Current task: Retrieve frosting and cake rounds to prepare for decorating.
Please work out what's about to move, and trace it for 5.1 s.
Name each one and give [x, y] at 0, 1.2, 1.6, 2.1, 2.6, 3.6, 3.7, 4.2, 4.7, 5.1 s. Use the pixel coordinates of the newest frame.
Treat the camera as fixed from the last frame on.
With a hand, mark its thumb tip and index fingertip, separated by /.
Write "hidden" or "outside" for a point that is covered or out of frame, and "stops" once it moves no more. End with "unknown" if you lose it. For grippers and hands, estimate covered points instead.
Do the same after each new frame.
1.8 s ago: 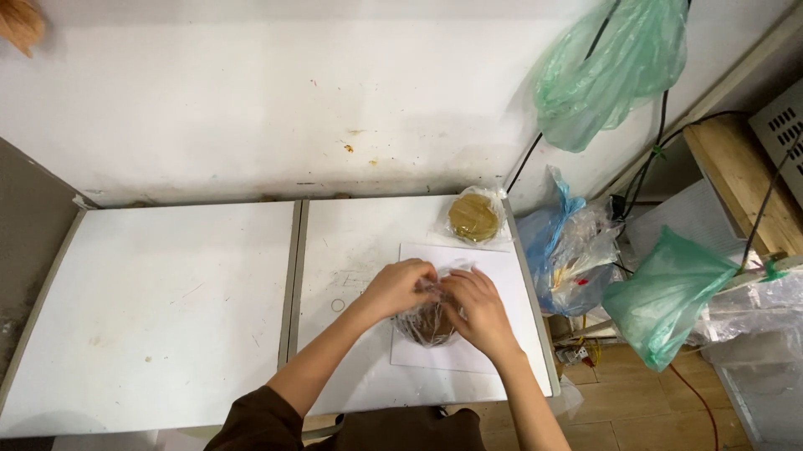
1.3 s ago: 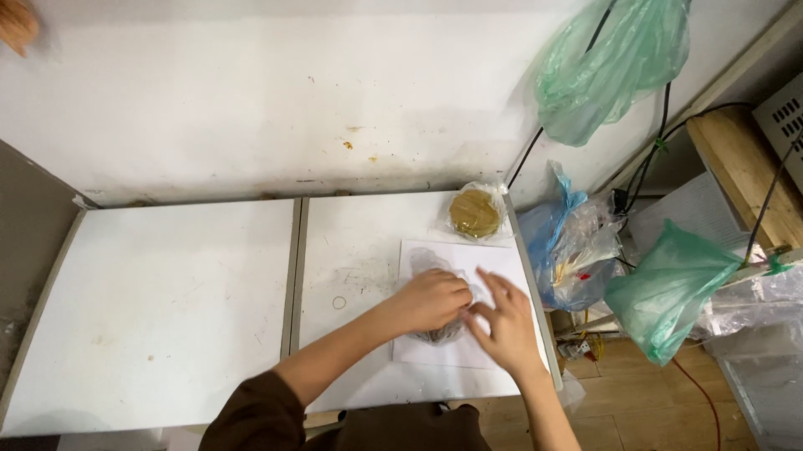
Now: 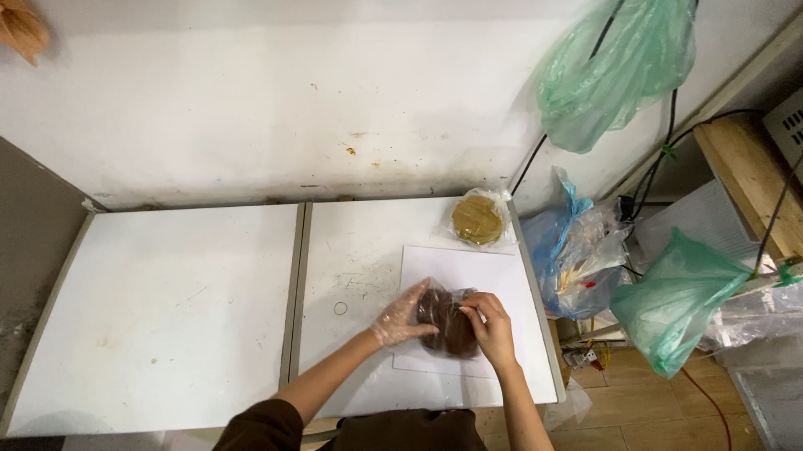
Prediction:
clear bag of chocolate cake rounds: [452, 326] [480, 331] [480, 333] [496, 352] [495, 360] [396, 252] [397, 231] [421, 216] [417, 210] [417, 210]
chocolate cake round: [433, 317] [415, 321] [434, 319] [410, 261] [475, 268] stops
left hand: [438, 339]/[432, 278] [417, 323]/[407, 289] [448, 322]/[433, 282] [404, 252]/[402, 225] [476, 286]/[499, 280] [382, 220]/[380, 220] [390, 201]/[387, 200] [425, 194]/[407, 176] [429, 298]/[409, 257] [510, 233]/[493, 234]
right hand: [464, 310]/[466, 304] [490, 317]/[507, 303] [483, 328]/[514, 307] [532, 355]/[522, 340] [535, 363]/[516, 350] [465, 308]/[460, 303] [477, 327]/[469, 325] [520, 397]/[512, 390] [569, 320]/[555, 317] [551, 326]/[539, 322]

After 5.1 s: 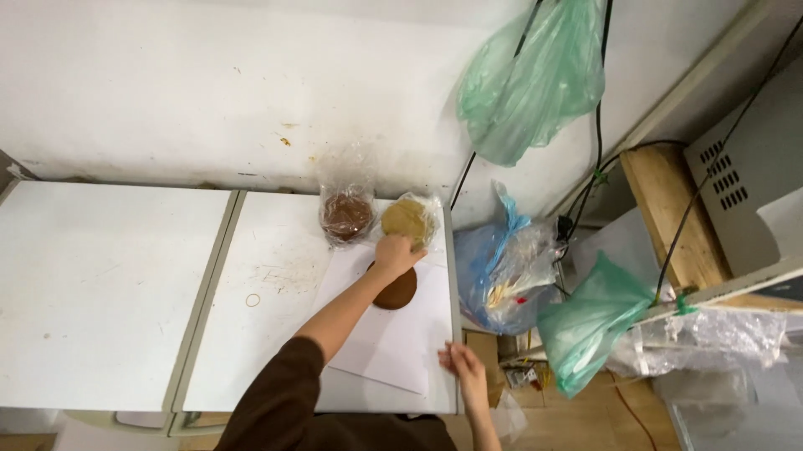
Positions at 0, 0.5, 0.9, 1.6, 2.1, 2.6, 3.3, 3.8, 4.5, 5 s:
clear bag of green cake rounds: [406, 222] [445, 225] [424, 338] [418, 390] [468, 405] [473, 414] [490, 406] [488, 414] [456, 382] [461, 392]
left hand: [426, 251]/[412, 251] [438, 205]/[438, 205] [426, 297]/[406, 305] [424, 350]/[427, 322] [467, 352]/[477, 336] [487, 368]/[470, 349] [484, 371]/[486, 354] [487, 392]/[488, 373] [418, 342]/[399, 346] [279, 340]/[285, 328]
right hand: [455, 348]/[447, 344] [506, 390]/[505, 381] [460, 287]/[449, 284] [426, 323]/[435, 335] [514, 315]/[495, 336] [549, 339]/[519, 357] [493, 362]/[502, 350] [507, 375]/[505, 378] [508, 350]/[508, 361] [512, 346]/[514, 361]

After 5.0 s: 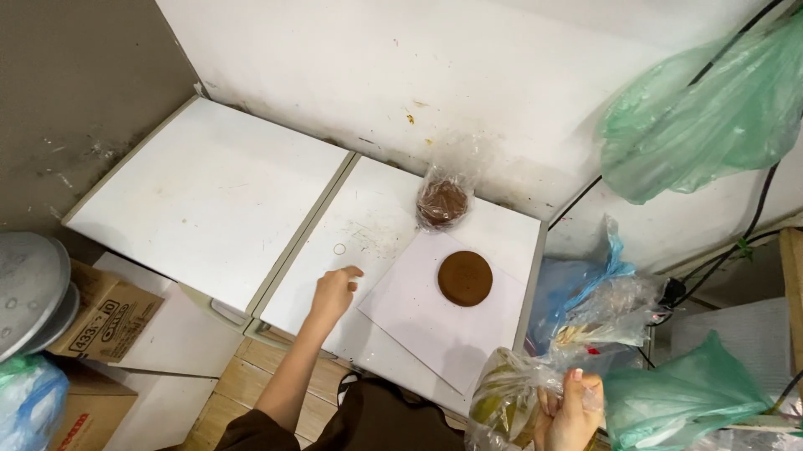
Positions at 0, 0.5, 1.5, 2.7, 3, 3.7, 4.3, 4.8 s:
clear bag of green cake rounds: [509, 395] [487, 363] [439, 377] [373, 295] [375, 297] [351, 264] [340, 286] [326, 277]
left hand: [351, 285]/[359, 277] [323, 254]/[326, 252] [325, 238]/[339, 228] [382, 290]/[390, 267] [387, 273]/[386, 268] [332, 284]/[326, 273] [355, 283]/[359, 282] [317, 259]/[329, 253]
right hand: [578, 372]/[576, 387] [561, 365]/[556, 383] [500, 391]/[486, 410] [383, 278]/[400, 264] [394, 303]/[400, 304] [377, 298]/[382, 287] [378, 292]/[393, 277] [357, 300]/[366, 296]

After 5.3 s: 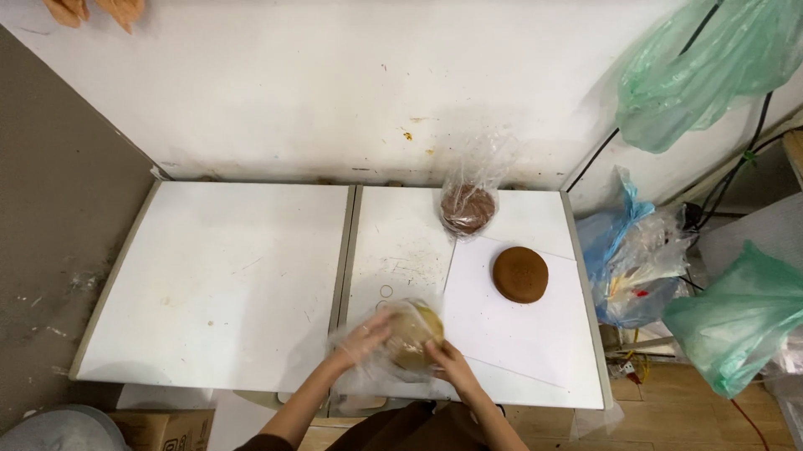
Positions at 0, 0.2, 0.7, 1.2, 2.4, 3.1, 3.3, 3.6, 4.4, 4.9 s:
clear bag of green cake rounds: [410, 336] [424, 326] [410, 327] [421, 313] [419, 303] [427, 311] [433, 316] [409, 330] [406, 317] [402, 320]
green cake round: hidden hidden hidden hidden hidden [413, 306] [421, 317] [403, 334] [519, 333] [526, 337]
left hand: [393, 325]/[392, 305] [428, 358]/[439, 341] [403, 332]/[391, 315] [427, 305]/[400, 293] [402, 284]/[393, 274] [420, 316]/[409, 293] [418, 329]/[411, 296] [405, 333]/[395, 304] [505, 337]/[541, 332] [493, 339]/[539, 335]
right hand: [428, 343]/[432, 341] [482, 326]/[452, 314] [446, 338]/[452, 316] [434, 309]/[447, 291] [434, 275]/[445, 261] [430, 322]/[456, 282] [437, 310]/[461, 285] [437, 303]/[433, 286] [426, 320]/[430, 301] [436, 364]/[435, 356]

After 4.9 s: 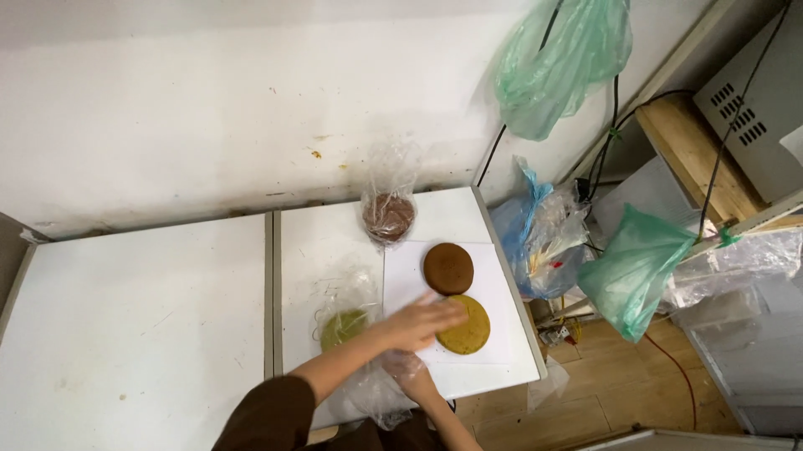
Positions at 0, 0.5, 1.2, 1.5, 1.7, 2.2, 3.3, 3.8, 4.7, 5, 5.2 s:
clear bag of green cake rounds: [348, 333] [349, 335] [374, 342] [450, 229] [450, 206] [456, 209] stops
left hand: [432, 330]/[470, 316] [356, 390]/[330, 320] [335, 289]/[330, 280] [307, 317]/[306, 307] [327, 336]/[326, 329] [411, 385]/[411, 347] outside/[440, 418] outside outside outside outside
right hand: [388, 368]/[387, 360] [359, 374]/[350, 360] [374, 337]/[377, 309] [464, 221]/[467, 217] [471, 198]/[478, 202] [524, 317]/[519, 322] outside outside outside outside outside

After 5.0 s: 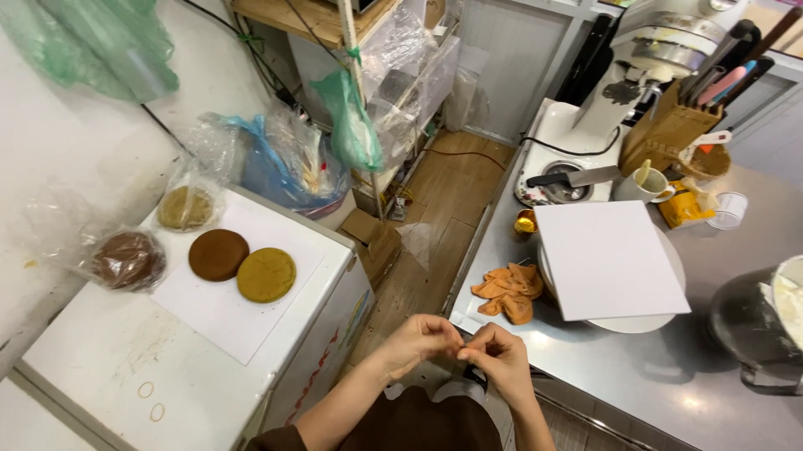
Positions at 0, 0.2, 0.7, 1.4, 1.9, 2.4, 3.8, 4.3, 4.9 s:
long wooden-handled knife: hidden hidden hidden hidden hidden [520, 162] [739, 126] [777, 51] hidden
left hand: [452, 337]/[455, 342] [458, 309]/[464, 313] [502, 300]/[498, 284] [465, 301]/[456, 282] [463, 338]/[453, 319] [414, 349]/[407, 337] [434, 301]/[433, 292] unknown
right hand: [463, 352]/[475, 355] [535, 337]/[544, 341] [708, 301]/[710, 304] [714, 98]/[711, 90] unknown

